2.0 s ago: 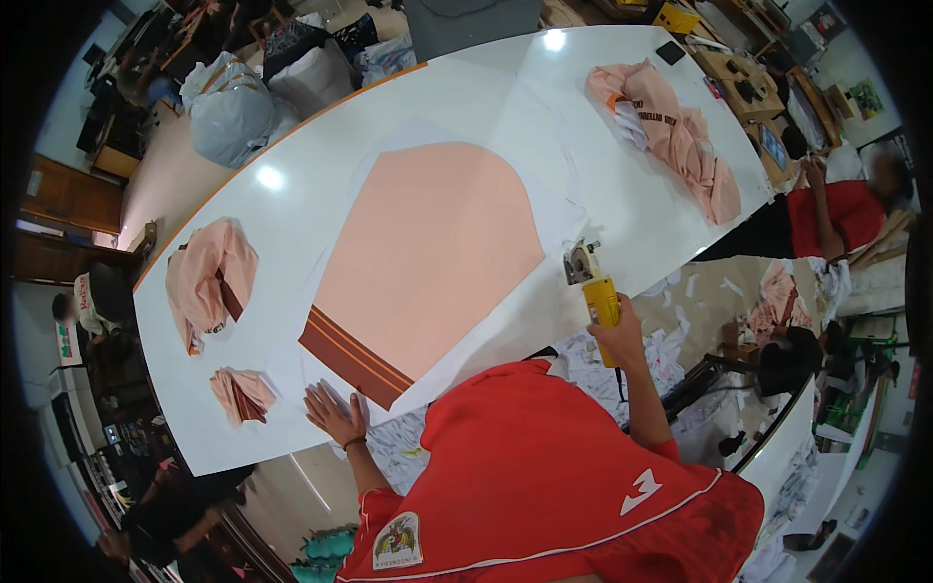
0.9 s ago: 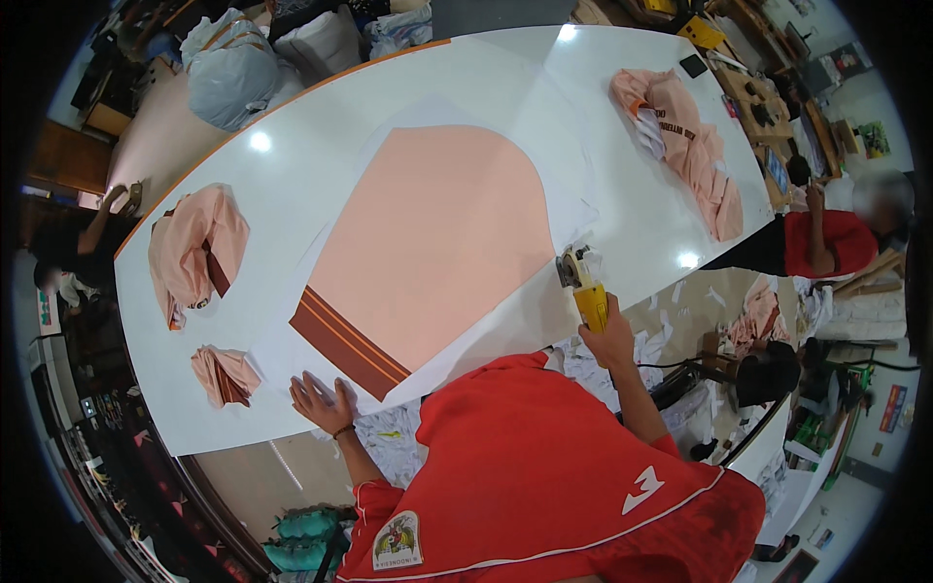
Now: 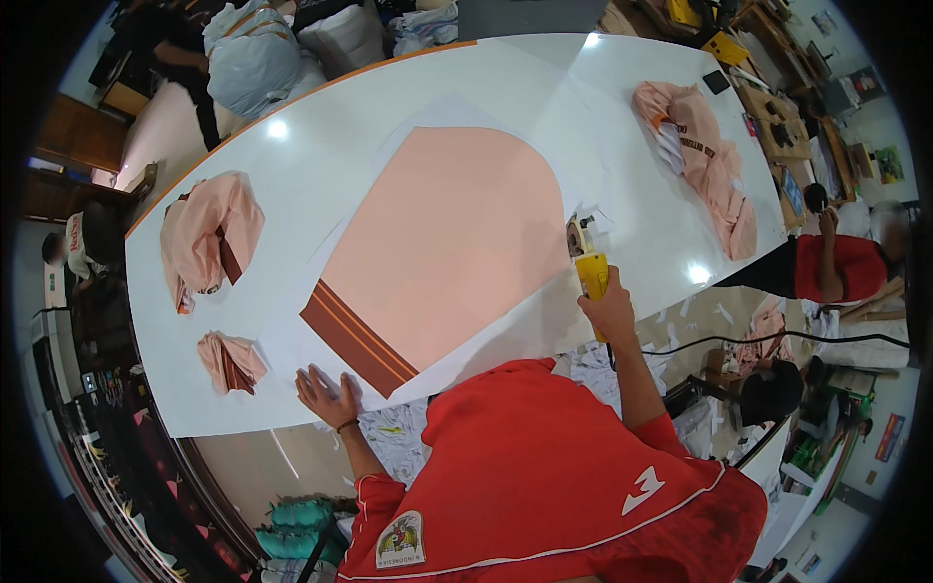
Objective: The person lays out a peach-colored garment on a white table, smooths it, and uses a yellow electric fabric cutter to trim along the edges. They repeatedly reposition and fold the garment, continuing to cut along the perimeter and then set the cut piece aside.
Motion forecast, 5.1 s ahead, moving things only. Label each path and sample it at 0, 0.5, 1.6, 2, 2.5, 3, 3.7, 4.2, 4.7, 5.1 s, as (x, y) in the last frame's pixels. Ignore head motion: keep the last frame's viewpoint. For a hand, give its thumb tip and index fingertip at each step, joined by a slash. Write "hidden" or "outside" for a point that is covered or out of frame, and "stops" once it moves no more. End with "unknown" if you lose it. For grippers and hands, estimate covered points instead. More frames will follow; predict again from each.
yellow electric fabric cutter: (590, 268) (590, 221) (551, 141) (520, 122) (472, 115) (434, 103) (638, 289) (635, 385) (650, 369) (636, 330)
peach sleeve panel with brown striped cuff: (440, 254) (440, 254) (440, 254) (440, 254) (440, 254) (440, 254) (443, 240) (517, 218) (541, 200) (517, 199)
left hand: (343, 375)/(310, 366) (339, 377)/(307, 370) (469, 458)/(445, 470) (480, 459)/(456, 471) (479, 453)/(456, 466) (422, 421)/(395, 428) (382, 252)/(349, 243) (585, 194)/(576, 166) (452, 139)/(421, 116) (533, 290)/(515, 237)
right hand: (583, 299)/(607, 270) (587, 253)/(606, 228) (571, 164)/(562, 130) (547, 138)/(525, 106) (503, 127)/(478, 100) (452, 122)/(449, 100) (630, 307)/(633, 289) (620, 401)/(627, 388) (635, 388)/(643, 374) (622, 352)/(631, 333)

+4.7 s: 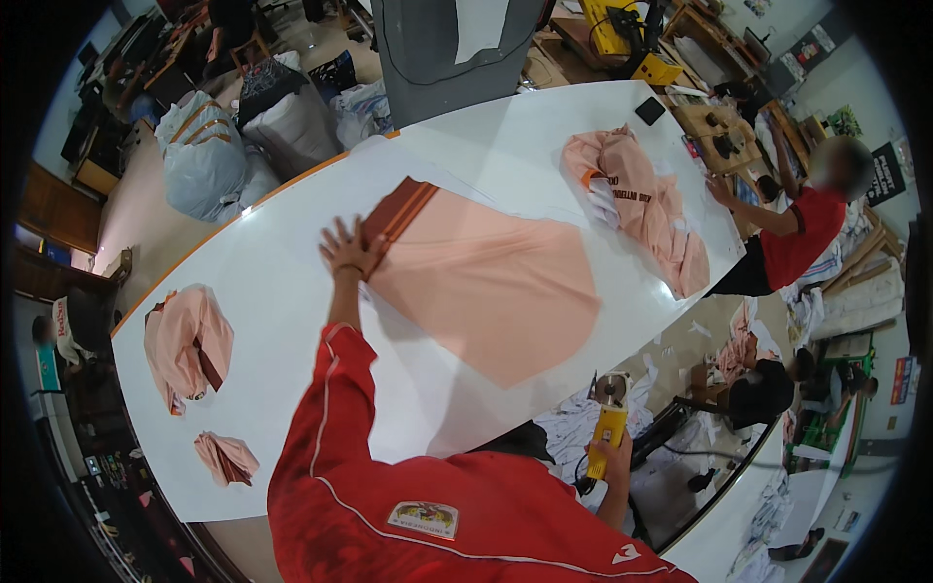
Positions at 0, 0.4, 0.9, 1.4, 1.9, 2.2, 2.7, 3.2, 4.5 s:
yellow electric fabric cutter: (609, 426) (590, 393) (579, 400) (573, 412) (566, 396) (561, 384) (539, 348) (508, 310) (435, 216)
peach sleeve panel with brown striped cuff: (485, 281) (461, 287) (404, 349) (408, 353) stops
left hand: (393, 238)/(362, 216) (486, 371)/(463, 324) (417, 426)/(377, 374) (463, 438)/(449, 410) (366, 432)/(333, 421) (368, 434)/(335, 421) (371, 433)/(339, 421) (372, 432)/(340, 421) (378, 437)/(343, 428)
right hand: (596, 446)/(604, 430) (578, 417)/(586, 396) (571, 424)/(584, 402) (572, 434)/(587, 410) (568, 416)/(581, 394) (563, 404)/(577, 383) (543, 373)/(557, 348) (515, 337)/(528, 310) (443, 245)/(458, 220)

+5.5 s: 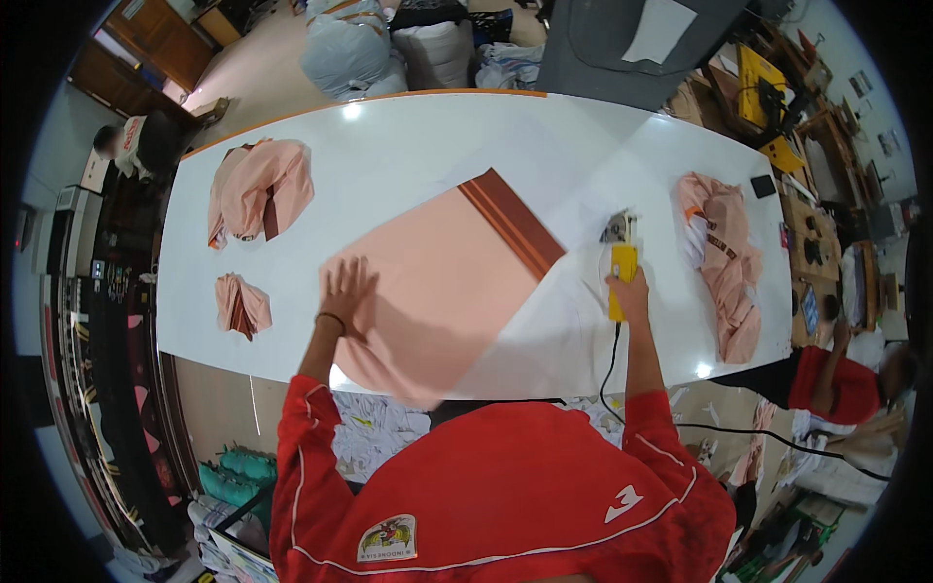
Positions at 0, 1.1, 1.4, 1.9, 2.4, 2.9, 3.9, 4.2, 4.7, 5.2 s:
yellow electric fabric cutter: (622, 261) (579, 329) (577, 318) (566, 274) (536, 195) (575, 226) (603, 441) (587, 417) (601, 404) (607, 382)
peach sleeve panel with brown striped cuff: (434, 289) (419, 288) (419, 288) (419, 288) (419, 288) (420, 283) (535, 240) (510, 232) (505, 238) (505, 238)
left hand: (366, 344)/(373, 276) (368, 341)/(335, 323) (369, 342)/(337, 325) (371, 343)/(338, 325) (371, 346)/(338, 329) (382, 286)/(352, 270) (491, 229)/(478, 188) (480, 286)/(478, 250) (449, 355)/(436, 315) (468, 348)/(440, 306)
right hand: (606, 277)/(621, 270) (574, 355)/(595, 338) (575, 344)/(595, 326) (564, 301)/(584, 281) (537, 223)/(557, 202) (567, 249)/(576, 236) (585, 447)/(600, 438) (572, 434)/(592, 420) (589, 422)/(613, 408) (599, 401)/(620, 388)

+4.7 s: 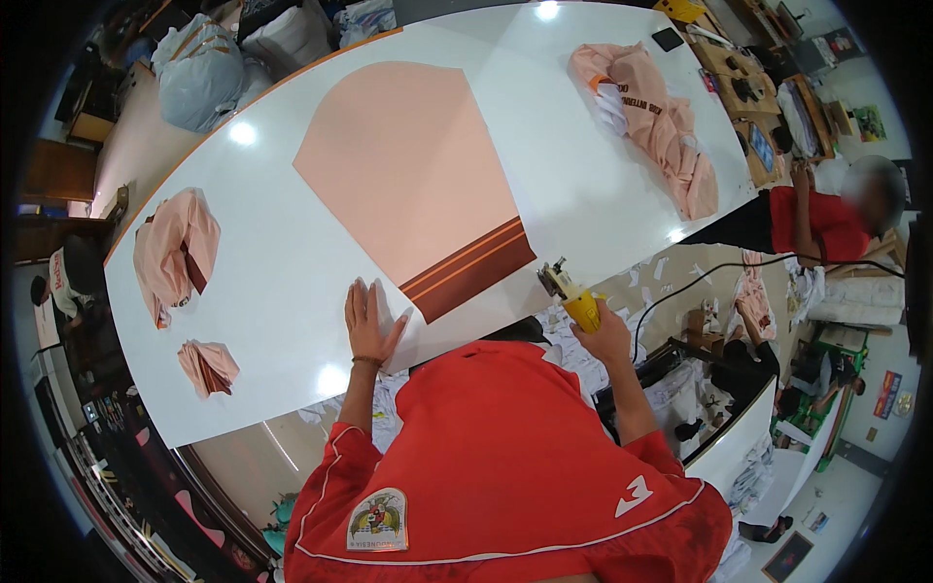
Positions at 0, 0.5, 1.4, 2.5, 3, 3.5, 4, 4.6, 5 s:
yellow electric fabric cutter: (579, 305) (575, 280) (552, 236) (518, 101) (539, 117) (548, 115) (545, 84) (542, 94) (542, 94)
peach sleeve panel with brown striped cuff: (411, 182) (411, 182) (411, 182) (411, 182) (335, 202) (189, 367) (169, 372) (169, 372) hidden
left hand: (407, 317)/(376, 284) (422, 303)/(376, 273) (423, 303)/(377, 275) (422, 257)/(380, 229) (298, 248)/(293, 251) (196, 346)/(190, 352) (299, 265)/(268, 259) (202, 232)/(188, 221) (262, 262)/(242, 263)
right hand: (575, 327)/(593, 304) (575, 302)/(591, 281) (553, 263)/(573, 246) (512, 122)/(526, 119) (533, 125)/(540, 131) (543, 123)/(551, 121) (532, 113)/(541, 96) (581, 367)/(584, 361) (521, 332)/(529, 328)

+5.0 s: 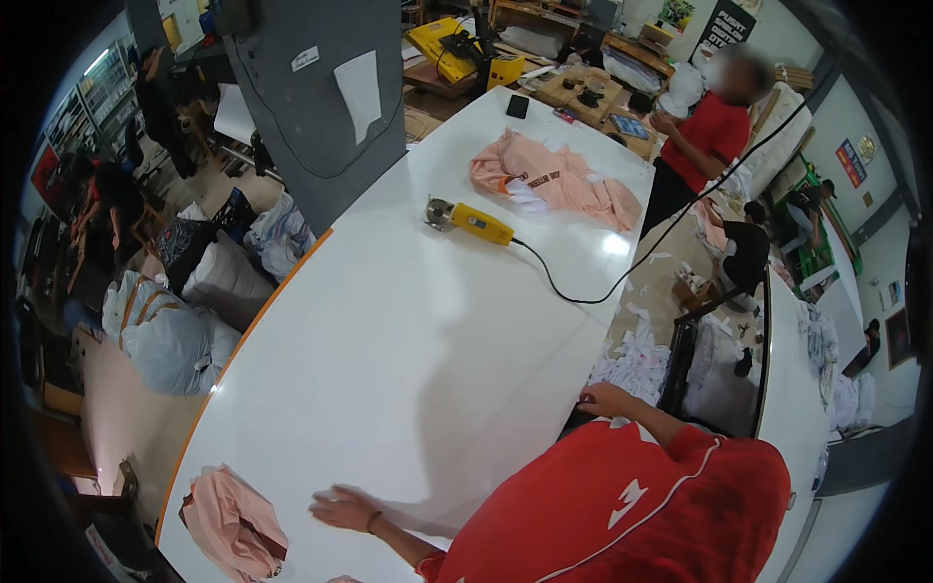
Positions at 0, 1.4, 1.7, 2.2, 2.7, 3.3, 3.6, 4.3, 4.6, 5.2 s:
peach fabric with wide white margins: (602, 200) (619, 188) (619, 186) (621, 179) (621, 179) (621, 179) (615, 181) (638, 69) (655, 49) (480, 301)
left hand: (331, 488)/(311, 498) (450, 446)/(437, 469) (451, 445)/(435, 466) (456, 440)/(439, 458) (451, 441)/(434, 457) (450, 450)/(434, 464) (448, 448)/(433, 460) (430, 371)/(413, 378) (578, 163)/(549, 131) (433, 326)/(416, 319)
right hand: (582, 406)/(584, 399) (569, 218)/(571, 210) (571, 213)/(573, 212) (671, 97)/(690, 82) (667, 68)/(692, 59) (651, 98)/(659, 86) (575, 191)/(567, 180) (624, 36)/(617, 36) (646, 99)/(640, 85) (539, 201)/(532, 186)

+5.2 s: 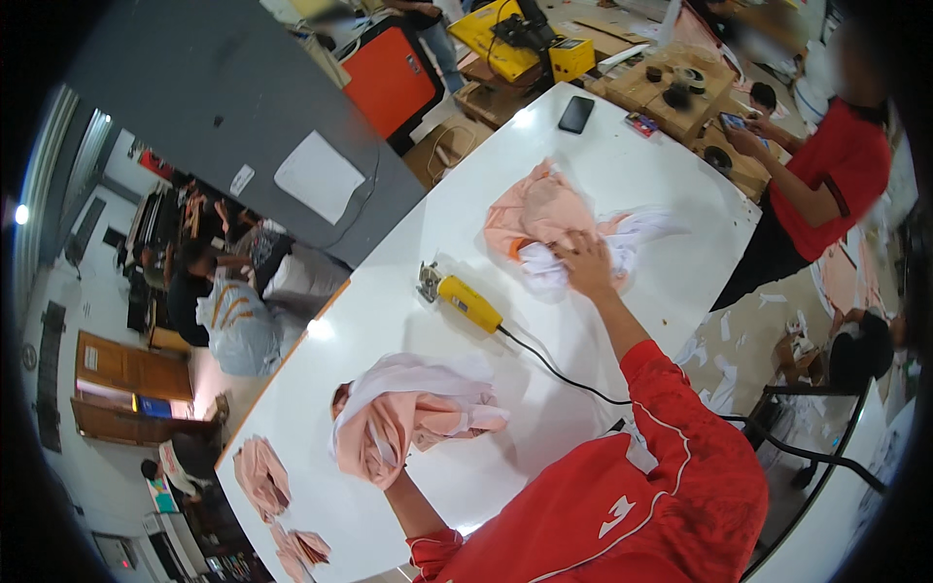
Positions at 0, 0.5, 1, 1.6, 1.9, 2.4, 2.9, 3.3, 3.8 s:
peach fabric with wide white margins: (405, 412) (430, 420) (419, 422) (403, 470) (361, 507) (427, 440) (419, 421) (357, 442) (272, 441)
peach fabric with dark lettering: (558, 230) (584, 228) (582, 237) stops
left hand: (366, 421)/(360, 408) (419, 475)/(427, 467) (446, 450)/(455, 450) (354, 502)/(346, 485) (274, 534)/(267, 521) (394, 461)/(388, 451) (451, 412)/(407, 400) (408, 404)/(363, 388) (235, 434)/(212, 409)
right hand: (565, 263)/(557, 243) (578, 251)/(576, 238) (467, 446)/(463, 439) (473, 427)/(464, 410) (443, 432)/(431, 409) (494, 348)/(482, 349) (465, 374)/(428, 355) (383, 424)/(339, 390) (432, 447)/(436, 437)

